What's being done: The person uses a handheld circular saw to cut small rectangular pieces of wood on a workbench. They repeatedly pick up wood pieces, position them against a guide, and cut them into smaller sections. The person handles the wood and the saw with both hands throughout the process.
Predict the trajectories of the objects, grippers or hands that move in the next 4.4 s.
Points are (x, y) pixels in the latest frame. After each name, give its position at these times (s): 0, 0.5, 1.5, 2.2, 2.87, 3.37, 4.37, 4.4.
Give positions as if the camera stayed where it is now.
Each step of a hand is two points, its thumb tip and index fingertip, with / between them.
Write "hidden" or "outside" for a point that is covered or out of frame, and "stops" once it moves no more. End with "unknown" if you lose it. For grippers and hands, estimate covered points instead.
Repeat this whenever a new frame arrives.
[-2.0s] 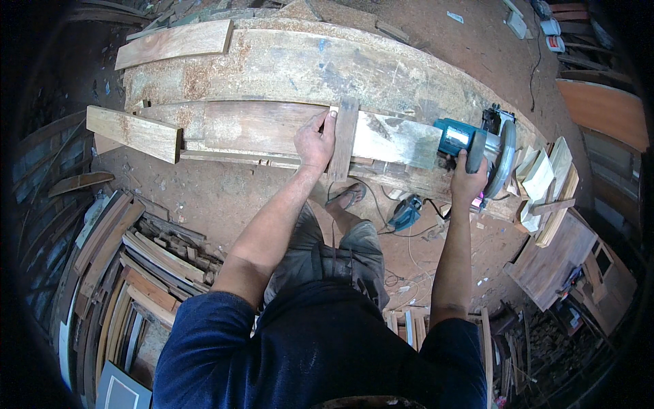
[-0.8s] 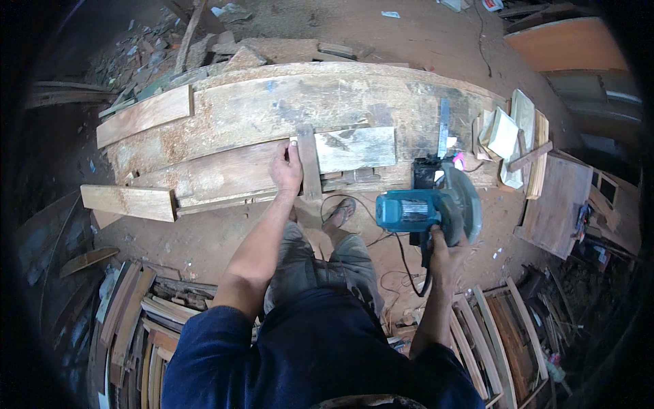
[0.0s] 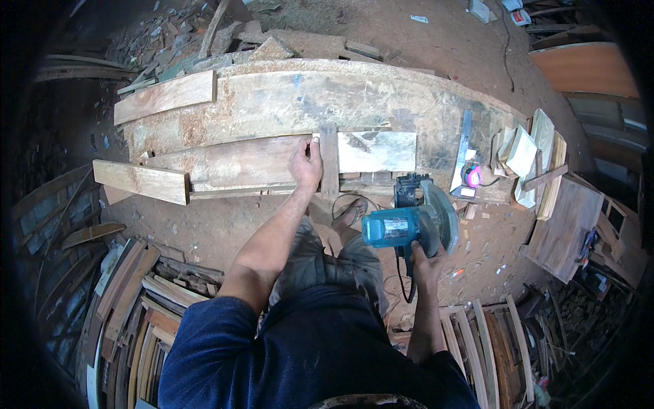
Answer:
teal circular saw: (414, 222) (415, 220) (422, 216) (424, 222) (388, 218) (379, 212) (381, 194) (380, 193)
whitish wooden board: (364, 151) (362, 152) (360, 150) (362, 150) (360, 146) (360, 141) (380, 141) (380, 141)
left hand: (314, 140)/(314, 143) (313, 140)/(314, 141) (312, 138)/(311, 141) (312, 139)/(311, 142) (308, 138)/(308, 146) (308, 140)/(307, 143) (303, 145)/(303, 151) (303, 145)/(304, 151)
right hand: (416, 242)/(420, 237) (419, 243)/(422, 238) (435, 235)/(437, 223) (432, 249)/(436, 241) (399, 249)/(402, 239) (386, 241)/(389, 233) (389, 225)/(388, 223) (389, 224)/(389, 222)

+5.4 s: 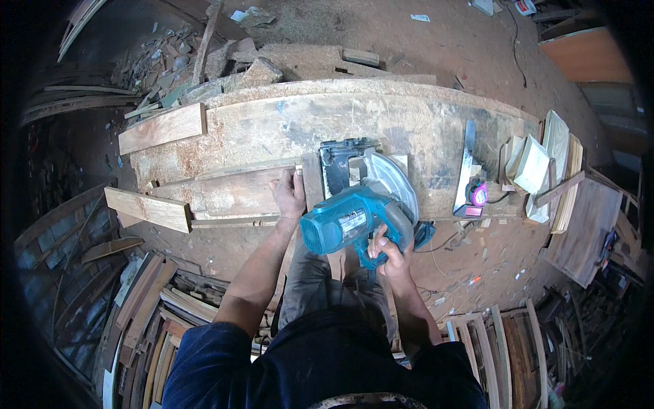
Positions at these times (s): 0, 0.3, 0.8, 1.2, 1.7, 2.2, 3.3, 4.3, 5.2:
teal circular saw: (363, 208) (361, 202) (355, 184) (406, 153) (451, 150) stops
left hand: (300, 173)/(299, 173) (298, 173)/(297, 175) (293, 175)/(296, 176) (299, 171)/(302, 173) (302, 167)/(305, 170) (307, 162)/(310, 171) (316, 191)/(316, 176) (309, 178)/(317, 180) (312, 171)/(313, 173)
right hand: (380, 239)/(381, 232) (380, 233)/(380, 223) (376, 208)/(374, 195) (421, 180)/(422, 163) (436, 178)/(453, 168) (395, 179)/(392, 178) (341, 207)/(361, 208) (353, 210)/(360, 203) (343, 222)/(341, 164)

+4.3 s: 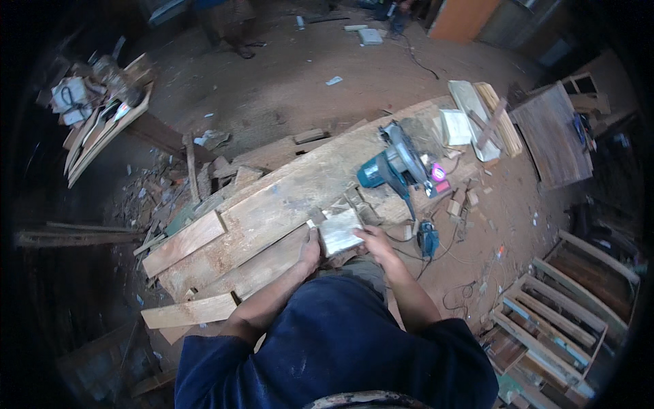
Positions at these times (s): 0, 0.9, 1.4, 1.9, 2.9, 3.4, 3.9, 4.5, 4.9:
whitish wooden board: (340, 231) (336, 223) (339, 233) (352, 215) (344, 201) (374, 177) (397, 176) (403, 184) (388, 191)
white bevelled wood block: (456, 127) (456, 127) (456, 127) (456, 127) (449, 120) (387, 168) (410, 172) (414, 180) (402, 182)
left hand: (315, 229)/(321, 230) (315, 227)/(317, 230) (315, 240)/(318, 242) (321, 233)/(326, 239) (319, 199)/(351, 193) (364, 170)/(380, 162) (400, 168)/(400, 170) (408, 178)/(400, 181) (395, 183)/(391, 183)
right hand: (356, 232)/(359, 227) (355, 246)/(331, 207) (349, 245)/(332, 220) (353, 204)/(360, 195) (441, 133)/(460, 121) (395, 191)/(391, 165) (426, 214)/(404, 141) (427, 217)/(410, 146) (428, 136)/(436, 121)

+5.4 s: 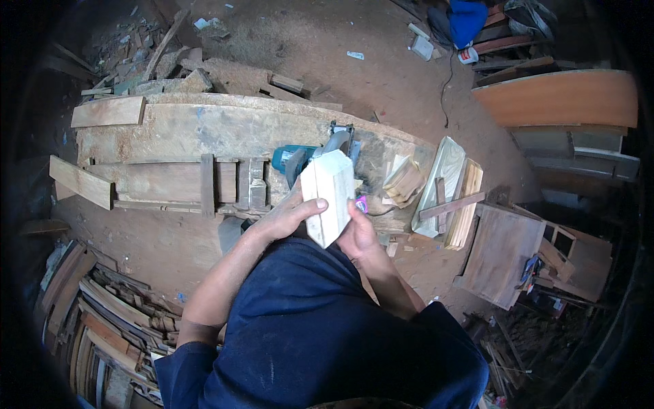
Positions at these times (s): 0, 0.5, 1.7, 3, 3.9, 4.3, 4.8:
whitish wooden board: (317, 199) (374, 150) hidden hidden hidden hidden (372, 153)
white bevelled wood block: (336, 196) (374, 150) hidden hidden hidden hidden (366, 151)
stack of brown wood blocks: (405, 180) (405, 180) (405, 180) (405, 180) (405, 180) (372, 153) (388, 160)
pale square wood block: hidden hidden (402, 170) (410, 179) (407, 177) (414, 180) (414, 180)
left hand: (324, 206)/(321, 175) (241, 193)/(253, 178) (203, 191)/(219, 183) (202, 194)/(215, 190) (203, 201)/(215, 198) (204, 199)/(215, 197) (198, 205)/(209, 203)
right hand: (353, 199)/(333, 189) (375, 154)/(383, 157) (389, 176)/(417, 172) (397, 185)/(422, 179) (388, 190)/(415, 175) (362, 163)/(395, 149) (367, 172)/(403, 158)

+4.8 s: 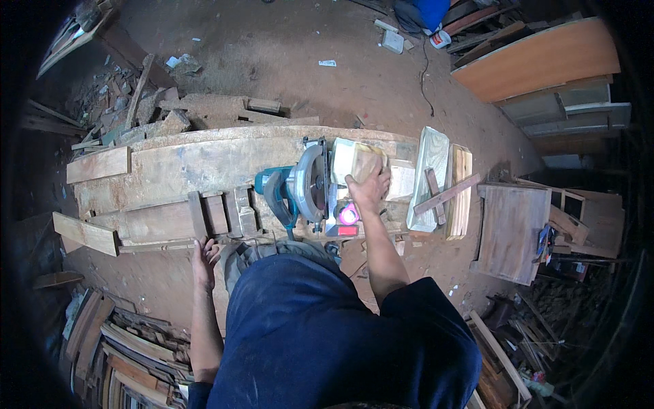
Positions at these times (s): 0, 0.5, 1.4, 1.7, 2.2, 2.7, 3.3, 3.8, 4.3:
stack of brown wood blocks: (368, 165) (374, 171) (353, 162) (355, 160) (368, 172) (368, 172) (368, 172) hidden hidden
pale square wood block: (403, 179) (403, 179) (403, 179) (403, 179) (403, 179) (399, 174) (401, 171) (379, 168) (383, 170)
right hand: (351, 180)/(384, 159) (360, 183)/(391, 170) (358, 165)/(358, 171) (363, 165)/(359, 166) (377, 186)/(385, 189) (386, 188)/(414, 179) (383, 180)/(418, 176) (366, 181)/(396, 170) (384, 193)/(401, 185)

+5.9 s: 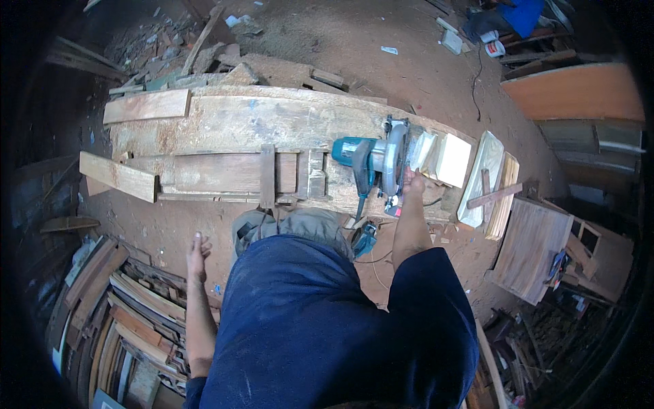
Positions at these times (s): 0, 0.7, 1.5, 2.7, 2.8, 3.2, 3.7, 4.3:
yellowish wooden plank: (118, 176) (118, 176) (118, 176) (115, 165) (115, 165) (130, 143) (140, 147) (140, 147)
short reddish-brown plank: (96, 187) (96, 187) (96, 187) (96, 187) (96, 187) (96, 187) (114, 188) (99, 174)
left hand: (198, 237)/(203, 238) (187, 233)/(191, 235) (190, 214)/(194, 219) (127, 164)/(130, 164) (148, 151)/(147, 160) (149, 147)/(143, 155) (120, 183)/(130, 189) (104, 175)/(108, 179)
right hand: (415, 171)/(412, 169) (435, 187)/(429, 188) (402, 222)/(397, 223) (378, 236)/(374, 239) (397, 233)/(394, 235) (398, 226)/(394, 227) (426, 246)/(425, 249) (397, 218)/(399, 223)

